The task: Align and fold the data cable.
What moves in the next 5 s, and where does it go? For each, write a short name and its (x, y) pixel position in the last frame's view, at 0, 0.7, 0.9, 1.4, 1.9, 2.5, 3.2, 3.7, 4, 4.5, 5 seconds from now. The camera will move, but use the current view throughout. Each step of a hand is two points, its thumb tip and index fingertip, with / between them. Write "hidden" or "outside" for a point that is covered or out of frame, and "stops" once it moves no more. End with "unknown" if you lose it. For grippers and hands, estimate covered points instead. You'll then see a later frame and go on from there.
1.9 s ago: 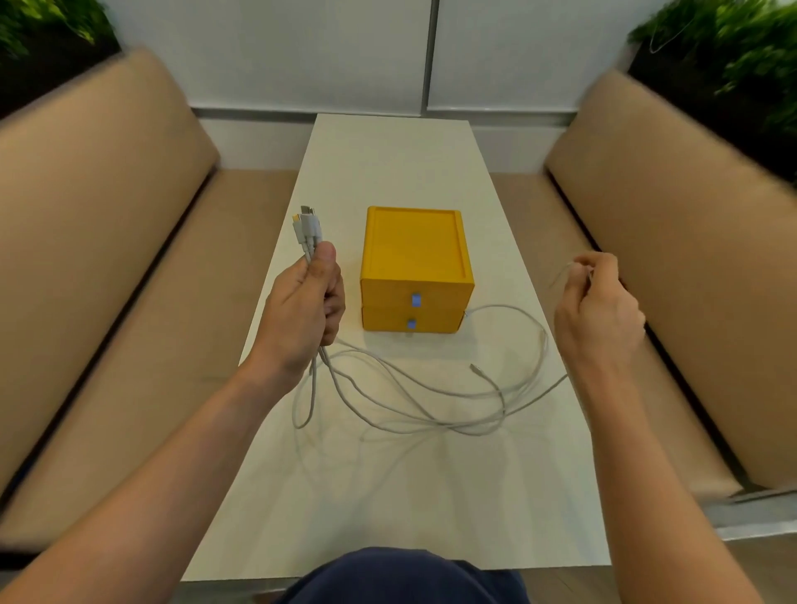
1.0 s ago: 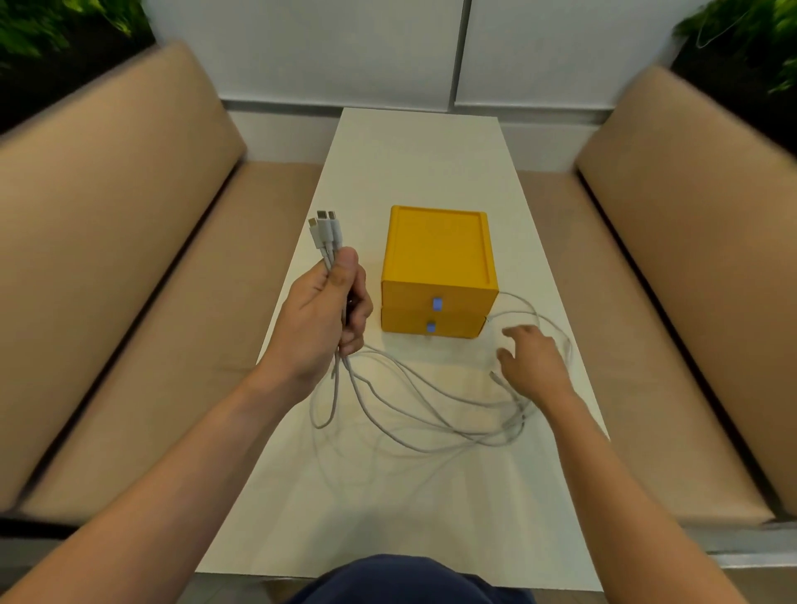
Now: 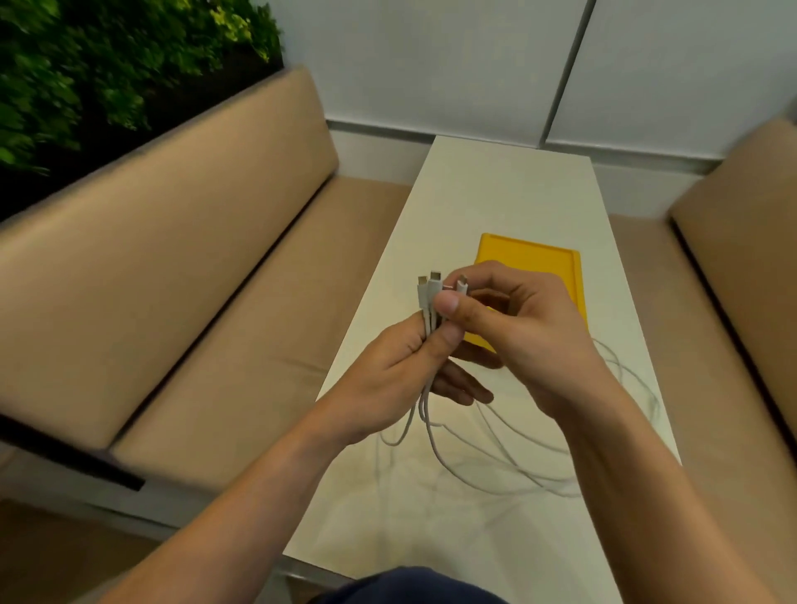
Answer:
bunch of white data cables: (425, 401) (428, 376) (428, 377) (426, 378) (413, 369) (420, 367) (425, 366) (423, 367) (426, 374) (425, 374) (436, 371)
left hand: (459, 317)/(486, 312) (446, 304)/(478, 299) (447, 306)/(477, 307) (436, 300)/(460, 312) (430, 292)/(444, 321) (432, 298)/(464, 315) (438, 303)/(458, 329) (438, 312)/(454, 336) (447, 322)/(459, 348) (441, 323)/(451, 350) (414, 287)/(441, 300)
right hand: (441, 297)/(444, 297) (456, 286)/(452, 297) (452, 283)/(454, 291) (441, 256)/(427, 258) (423, 261)/(404, 267) (419, 276)/(419, 276) (412, 265)/(410, 269) (404, 292)/(403, 305) (406, 294)/(405, 304) (407, 284)/(396, 284) (425, 311)/(441, 296)

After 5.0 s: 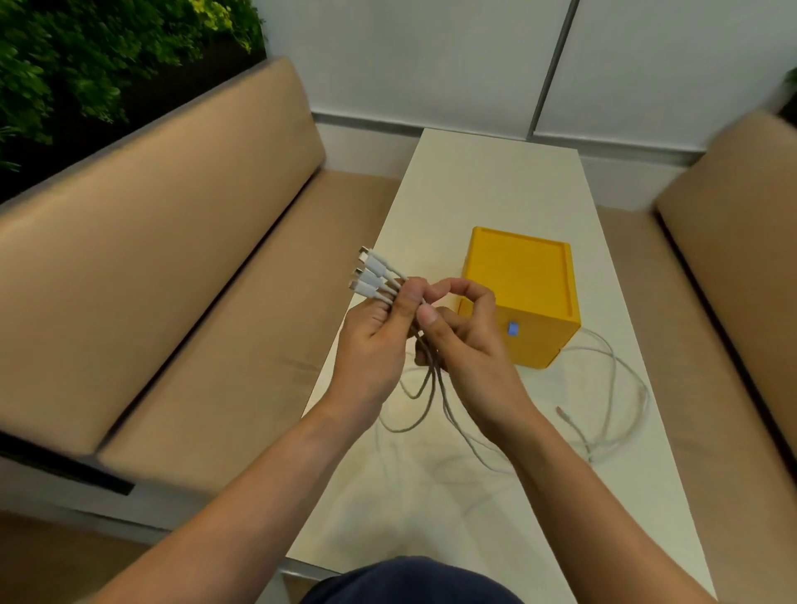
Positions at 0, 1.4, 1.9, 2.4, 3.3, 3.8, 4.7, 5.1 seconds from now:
bunch of white data cables: (433, 367) (440, 321) (444, 311) (440, 319) (437, 321) (438, 330) (446, 355) (439, 365)
left hand: (410, 283)/(437, 296) (404, 281)/(410, 278) (402, 288)/(405, 255) (401, 288)/(407, 268) (403, 298)/(405, 286) (404, 318)/(408, 301) (435, 348)/(432, 365) (432, 370)/(426, 384)
right hand: (421, 307)/(437, 291) (454, 322)/(450, 347) (462, 309)/(451, 330) (455, 324)/(448, 345) (455, 324)/(446, 339) (455, 328)/(451, 340) (453, 351)/(456, 360) (447, 362)/(457, 384)

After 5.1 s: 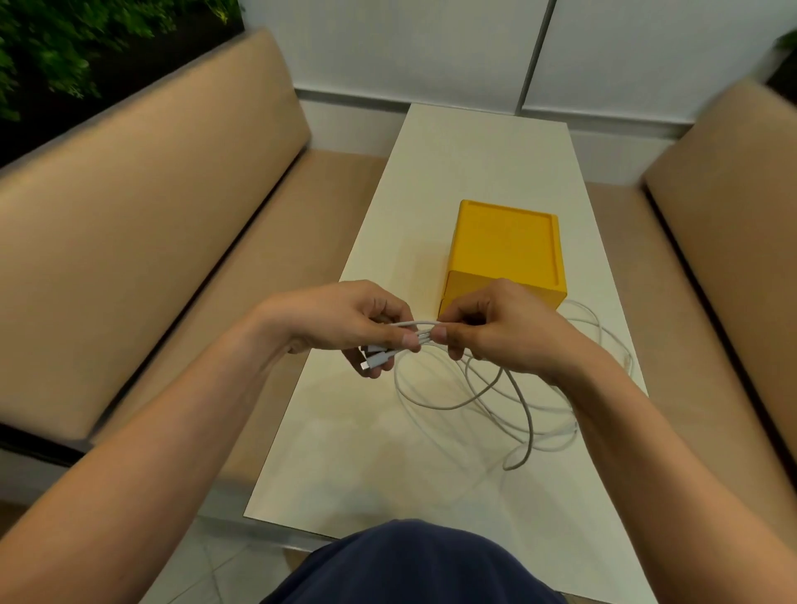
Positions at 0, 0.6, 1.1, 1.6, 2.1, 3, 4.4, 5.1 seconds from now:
bunch of white data cables: (425, 331) (422, 324) (431, 334) (421, 332) (427, 318) (455, 333) (452, 390) (383, 376)
left hand: (418, 335)/(412, 350) (417, 315)/(420, 340) (419, 331)/(415, 351) (412, 348)/(410, 347) (414, 311)/(419, 334) (398, 305)/(388, 330) (373, 361)/(366, 382) (362, 364)/(356, 385)
right hand: (432, 327)/(443, 348) (434, 313)/(438, 329) (444, 332)/(433, 330) (435, 328)/(441, 351) (442, 312)/(445, 332) (486, 374)/(506, 379) (499, 366)/(482, 315) (396, 377)/(395, 389)

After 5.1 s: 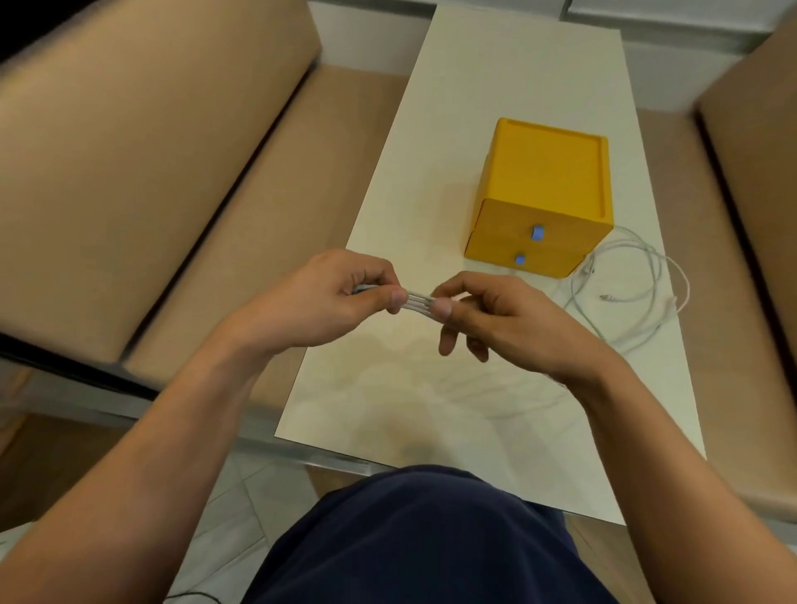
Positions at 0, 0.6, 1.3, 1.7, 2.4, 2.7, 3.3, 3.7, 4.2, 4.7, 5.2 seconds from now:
bunch of white data cables: (420, 304) (428, 318) (445, 264) (457, 256) (469, 261) (466, 269) (461, 267) (464, 253) (469, 245) (475, 247) (462, 249)
left hand: (398, 291)/(390, 313) (407, 330)/(400, 347) (416, 265)/(424, 288) (437, 254)/(421, 278) (459, 263)/(438, 289) (442, 276)/(439, 304) (434, 251)/(414, 280) (442, 250)/(418, 277) (437, 239)/(417, 272) (444, 239)/(424, 271) (419, 247)/(418, 263)
right hand: (435, 305)/(432, 318) (454, 301)/(458, 331) (474, 251)/(476, 274) (474, 244)/(483, 264) (494, 214)/(515, 267) (495, 209)/(518, 261) (476, 280)/(509, 308) (491, 257)/(493, 282) (502, 227)/(513, 274) (512, 235)/(525, 278) (498, 246)/(515, 282)

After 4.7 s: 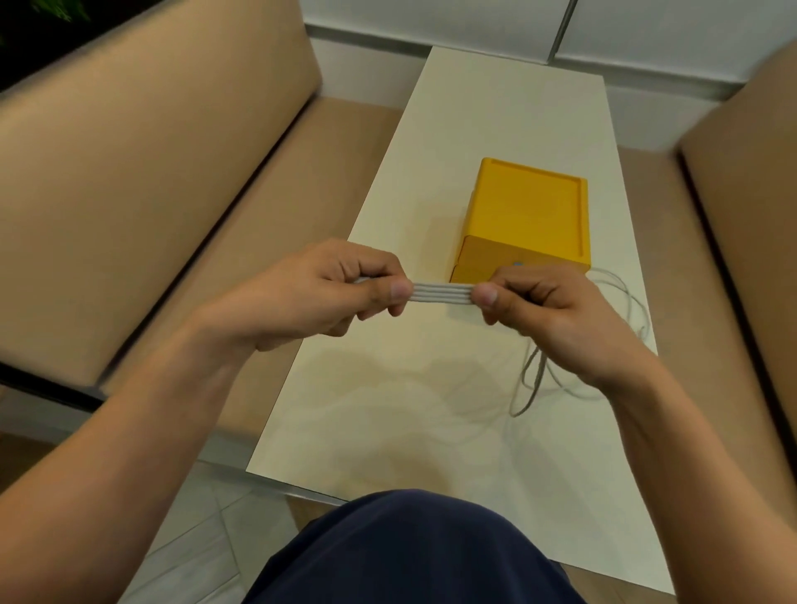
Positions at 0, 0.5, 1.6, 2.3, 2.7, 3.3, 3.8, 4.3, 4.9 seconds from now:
bunch of white data cables: (442, 293) (433, 293) (450, 309) (457, 311) (453, 302) (450, 302) (457, 309) (481, 300) (461, 296)
left hand: (412, 284)/(392, 315) (391, 289)/(389, 305) (431, 296)/(419, 326) (431, 301)/(416, 334) (430, 292)/(416, 321) (423, 287)/(410, 317) (434, 305)/(418, 335) (452, 293)/(431, 325) (441, 294)/(424, 322)
right hand: (478, 283)/(492, 324) (467, 291)/(484, 326) (470, 316)/(457, 336) (474, 264)/(509, 320) (477, 283)/(494, 320) (478, 298)/(467, 319) (484, 252)/(506, 321) (518, 258)/(545, 307) (491, 267)/(518, 311)

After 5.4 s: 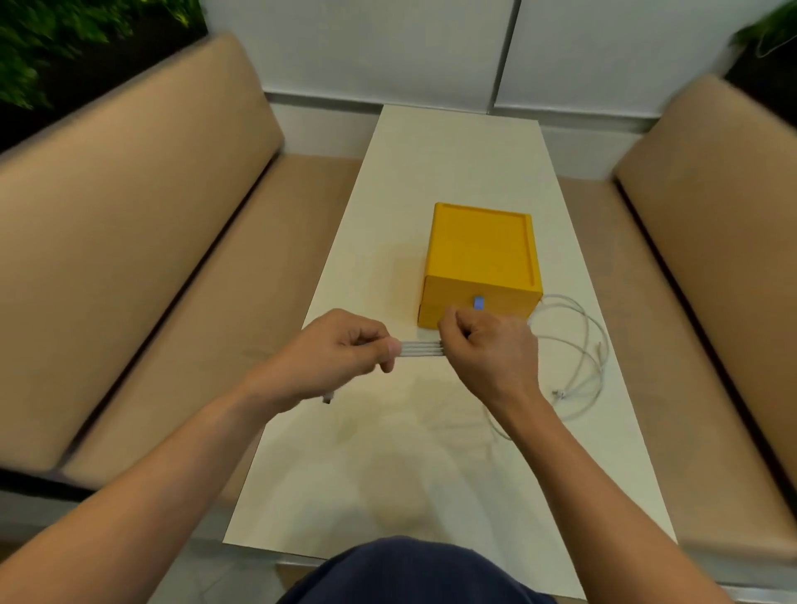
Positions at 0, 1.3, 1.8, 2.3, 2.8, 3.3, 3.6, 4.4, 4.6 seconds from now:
bunch of white data cables: (422, 349) (407, 340) (418, 339) (426, 335) (419, 335) (419, 343) (439, 347) (421, 338) (422, 333)
left hand: (396, 345)/(385, 374) (376, 332)/(371, 358) (402, 341)/(400, 364) (407, 337)/(400, 353) (402, 327)/(395, 351) (382, 325)/(374, 350) (396, 339)/(390, 364) (378, 329)/(374, 351) (390, 324)/(381, 344)
right hand: (451, 305)/(476, 350) (440, 330)/(447, 358) (435, 332)/(441, 352) (438, 308)/(449, 349) (437, 299)/(465, 351) (448, 364)/(451, 371) (471, 366)/(469, 353) (457, 333)/(459, 350) (455, 335)/(460, 353)

